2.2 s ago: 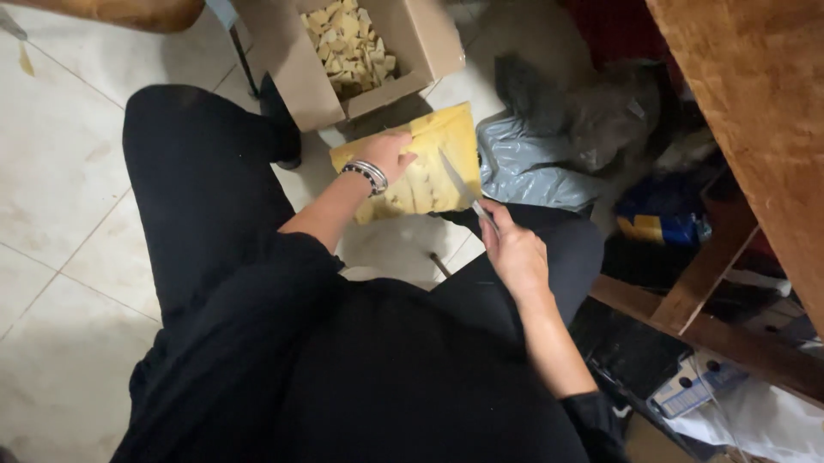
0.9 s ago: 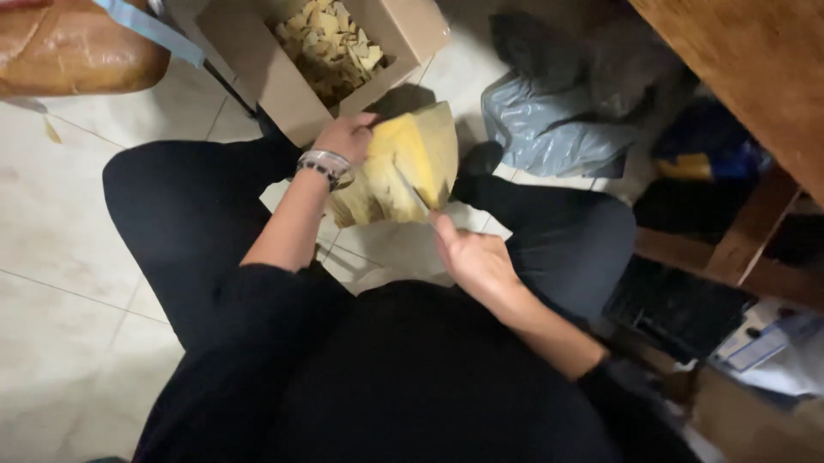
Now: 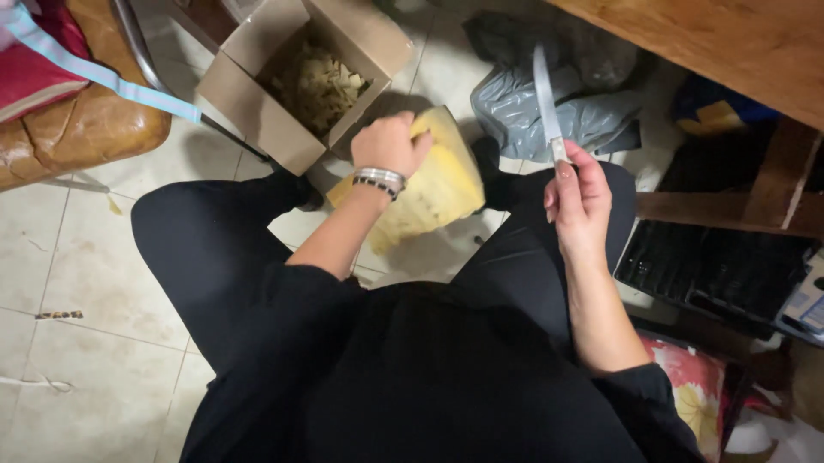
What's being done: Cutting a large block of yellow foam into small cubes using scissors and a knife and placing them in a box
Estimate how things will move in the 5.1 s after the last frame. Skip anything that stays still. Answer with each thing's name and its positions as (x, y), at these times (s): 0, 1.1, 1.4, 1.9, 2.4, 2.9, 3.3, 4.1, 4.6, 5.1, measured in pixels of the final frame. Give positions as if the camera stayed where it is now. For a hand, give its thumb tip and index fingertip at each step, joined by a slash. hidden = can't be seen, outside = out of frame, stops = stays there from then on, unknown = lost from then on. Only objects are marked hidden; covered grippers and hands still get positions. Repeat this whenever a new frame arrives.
yellow foam block: (415, 183) (447, 79) (414, 115) (374, 132) (366, 130) (375, 125) (372, 123) stops
knife with pale handle: (552, 129) (612, 135) (567, 130) (390, 141) (388, 144) (383, 141) (391, 140) (418, 180) (402, 176) (384, 148)
left hand: (431, 139)/(413, 137) (477, 117)/(475, 122) (408, 164)/(406, 169) (367, 196)/(383, 181) (377, 150)/(355, 128) (367, 133)/(367, 133) (377, 142)/(361, 133) (369, 147)/(318, 122) (377, 174)/(317, 122) (372, 185)/(316, 121)
right hand: (564, 164)/(563, 142) (613, 167)/(608, 153) (569, 161)/(568, 142) (411, 165)/(404, 152) (408, 171)/(402, 154) (403, 163)/(395, 144) (419, 173)/(408, 153) (442, 213)/(433, 191) (427, 205)/(415, 184) (410, 172)/(401, 160)

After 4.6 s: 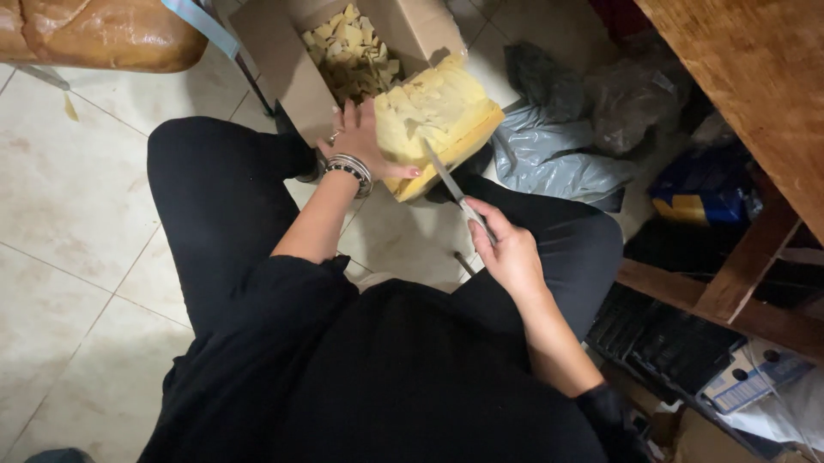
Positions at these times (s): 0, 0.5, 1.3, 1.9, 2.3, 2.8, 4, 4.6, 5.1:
yellow foam block: (427, 126) (425, 126) (433, 122) (427, 120) (428, 122) (429, 123) (459, 190) (460, 173) (466, 178)
knife with pale handle: (456, 190) (440, 154) (422, 143) (413, 136) (416, 140) (414, 141) (584, 160) (573, 153) (464, 154)
left hand: (422, 177)/(371, 102) (411, 186)/(371, 101) (402, 162)/(393, 124) (404, 158)/(397, 122) (403, 159)/(394, 124) (403, 158)/(390, 120) (423, 157)/(426, 148) (409, 147)/(404, 131) (432, 158)/(406, 148)
right hand: (472, 227)/(467, 202) (460, 188)/(453, 172) (442, 173)/(436, 158) (433, 165)/(426, 152) (435, 172)/(429, 159) (431, 168)/(429, 160) (541, 176)/(556, 173) (534, 162)/(543, 167) (467, 176)/(473, 182)

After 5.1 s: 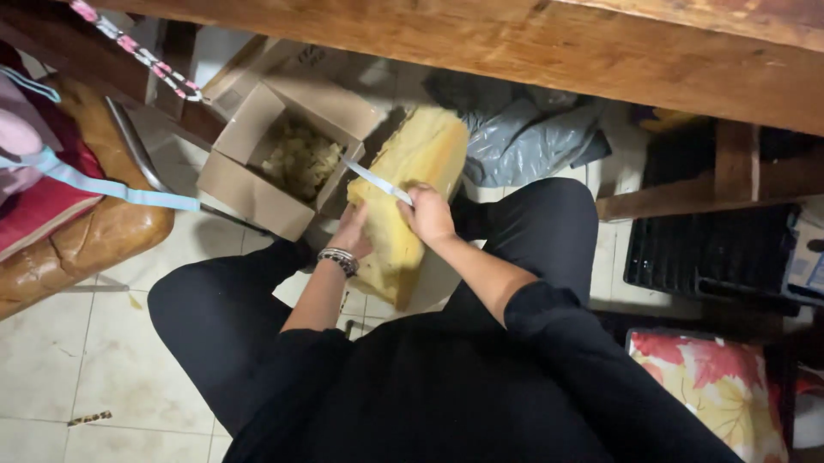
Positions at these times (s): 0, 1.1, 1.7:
yellow foam block: (407, 203) (370, 205) (372, 174)
knife with pale handle: (386, 186) (417, 158) (365, 209)
left hand: (372, 202)/(358, 205) (366, 247)/(357, 251) (352, 211)/(320, 196)
right hand: (398, 202)/(408, 204) (396, 177)/(422, 166) (362, 233)/(376, 220)

